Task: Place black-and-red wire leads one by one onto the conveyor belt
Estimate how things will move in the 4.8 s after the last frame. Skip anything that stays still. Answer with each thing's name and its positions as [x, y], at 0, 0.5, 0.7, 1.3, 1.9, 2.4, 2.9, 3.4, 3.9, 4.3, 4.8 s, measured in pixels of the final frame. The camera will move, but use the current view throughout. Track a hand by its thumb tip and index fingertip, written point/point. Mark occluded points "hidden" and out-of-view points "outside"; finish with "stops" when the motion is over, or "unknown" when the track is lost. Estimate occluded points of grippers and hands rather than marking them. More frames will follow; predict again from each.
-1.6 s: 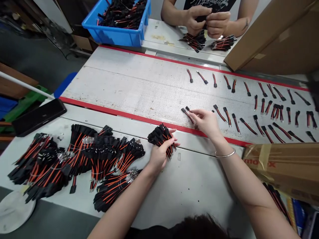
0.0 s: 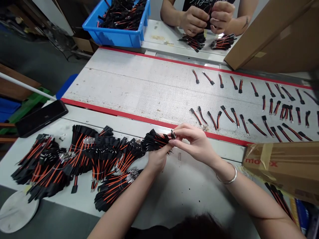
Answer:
black-and-red wire lead: [172, 135] [172, 135] [173, 135] [191, 116] stops
black-and-red wire lead: hidden hidden hidden [192, 109] [210, 116] stops
black-and-red wire lead: hidden hidden hidden hidden hidden hidden hidden hidden [191, 107] [200, 105] [199, 109]
left hand: [175, 140]/[170, 138] [175, 140]/[171, 137] [177, 141]/[172, 137] [176, 137]/[171, 133] [178, 144]/[170, 139] [180, 145]/[170, 141] [179, 146]/[172, 142] [180, 146]/[174, 142] [175, 137]/[172, 131] [177, 137]/[170, 137] [175, 139]/[171, 137]
right hand: [170, 141]/[167, 138] [169, 143]/[168, 137] [168, 140]/[170, 141] [186, 109]/[188, 115] [172, 148]/[169, 142] [173, 148]/[168, 142] [170, 150]/[165, 142] [171, 153]/[166, 143] [185, 105]/[186, 113] [197, 101]/[196, 107] [170, 139]/[167, 136]

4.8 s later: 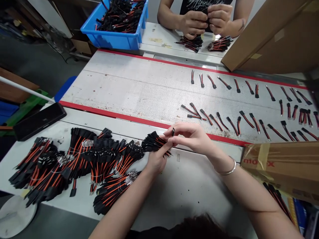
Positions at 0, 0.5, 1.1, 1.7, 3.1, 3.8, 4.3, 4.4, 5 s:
black-and-red wire lead: [173, 134] [175, 131] [170, 140] [170, 135] [178, 117] [181, 116] stops
black-and-red wire lead: hidden hidden hidden hidden hidden [170, 136] [171, 137] [171, 136] [192, 113]
left hand: [173, 140]/[169, 138] [172, 138]/[176, 142] [173, 142]/[169, 143] [169, 138]/[166, 140] [167, 134]/[167, 131] [171, 137]/[171, 138] [171, 137]/[172, 142] [171, 137]/[172, 141] [173, 139]/[174, 138]
right hand: [169, 141]/[165, 138] [170, 132]/[170, 133] [168, 147]/[167, 144] [166, 140]/[162, 135] [186, 122]/[180, 122] [176, 144]/[169, 134] [173, 140]/[167, 136] [171, 141]/[167, 138] [182, 122]/[182, 122]

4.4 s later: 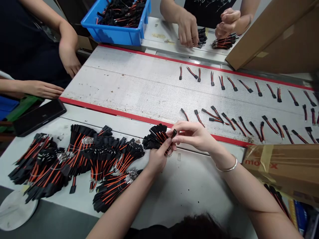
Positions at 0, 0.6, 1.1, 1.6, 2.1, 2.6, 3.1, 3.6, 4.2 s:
bunch of black-and-red wire leads: [157, 137] [159, 140] [158, 141] [158, 141] [157, 139] [157, 139] [158, 142] [158, 142] [161, 144]
black-and-red wire lead: [173, 135] [195, 112] [205, 116] stops
left hand: [173, 136]/[174, 140] [175, 138]/[175, 137] [174, 139]/[174, 146] [174, 139]/[174, 147] [174, 138]/[174, 143] [175, 139]/[175, 140] [177, 141]/[176, 145] [176, 142]/[175, 144] [180, 146]/[178, 149]
right hand: [173, 140]/[168, 137] [184, 121]/[184, 121] [173, 142]/[172, 139] [174, 140]/[172, 138] [175, 140]/[173, 136] [181, 134]/[177, 130] [178, 141]/[176, 138] [180, 143]/[176, 139] [178, 140]/[177, 139]

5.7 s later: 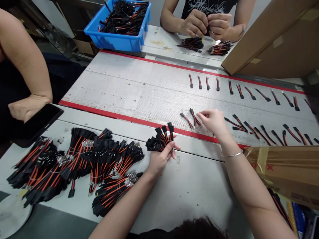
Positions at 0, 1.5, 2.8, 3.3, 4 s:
bunch of black-and-red wire leads: [160, 141] [157, 147] hidden [157, 141] [161, 149]
black-and-red wire lead: [199, 118] [209, 122] stops
black-and-red wire lead: hidden hidden hidden [182, 119] [192, 121]
black-and-red wire lead: hidden [179, 136] [178, 135] [186, 111] [201, 119]
left hand: [175, 140]/[176, 137] [173, 142]/[172, 146] unknown
right hand: [197, 114]/[197, 120] [177, 144]/[169, 138] [167, 142]/[167, 140] [182, 115]/[185, 123] [175, 141]/[169, 138]

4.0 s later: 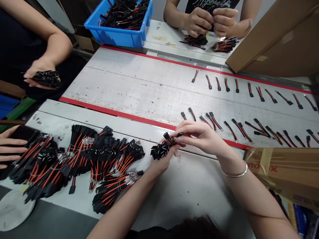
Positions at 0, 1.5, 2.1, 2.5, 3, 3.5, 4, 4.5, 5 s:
bunch of black-and-red wire leads: [162, 148] [159, 146] [156, 144] [154, 143] stops
left hand: [181, 141]/[177, 150] [178, 145]/[175, 145] [174, 142]/[172, 142] [172, 138]/[171, 140] [169, 138]/[167, 135] [169, 137]/[166, 137] stops
right hand: [177, 140]/[171, 137] [177, 148]/[172, 141] [179, 146]/[171, 136] [172, 141]/[168, 134] [173, 134]/[169, 134] [173, 134]/[167, 131] [174, 134]/[169, 132] stops

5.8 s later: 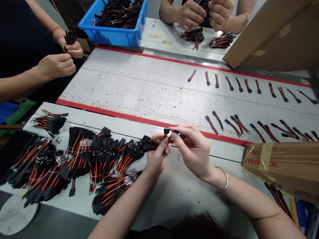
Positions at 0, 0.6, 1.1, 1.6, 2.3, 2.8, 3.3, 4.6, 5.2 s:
bunch of black-and-red wire leads: [152, 144] [152, 143] [161, 137] [156, 136] [157, 136] [154, 140] [153, 141] [158, 134] [157, 143]
black-and-red wire lead: hidden hidden [194, 116] [200, 119] [208, 120] stops
black-and-red wire lead: hidden hidden hidden hidden [173, 134] [173, 135] [174, 134] [194, 118] [194, 116]
left hand: [169, 138]/[164, 138] [169, 139]/[166, 141] [175, 138]/[171, 136] [167, 132]/[171, 144] [173, 136]/[172, 142] [171, 137]/[168, 141] [168, 137]/[168, 140] [170, 135]/[171, 136] [171, 139]/[169, 144]
right hand: [174, 134]/[169, 131] [170, 140]/[166, 137] [183, 114]/[186, 117] [200, 112]/[202, 106] [173, 140]/[169, 131] [165, 141]/[165, 136] [167, 136]/[166, 135] [192, 108]/[197, 116] [172, 143]/[165, 135]

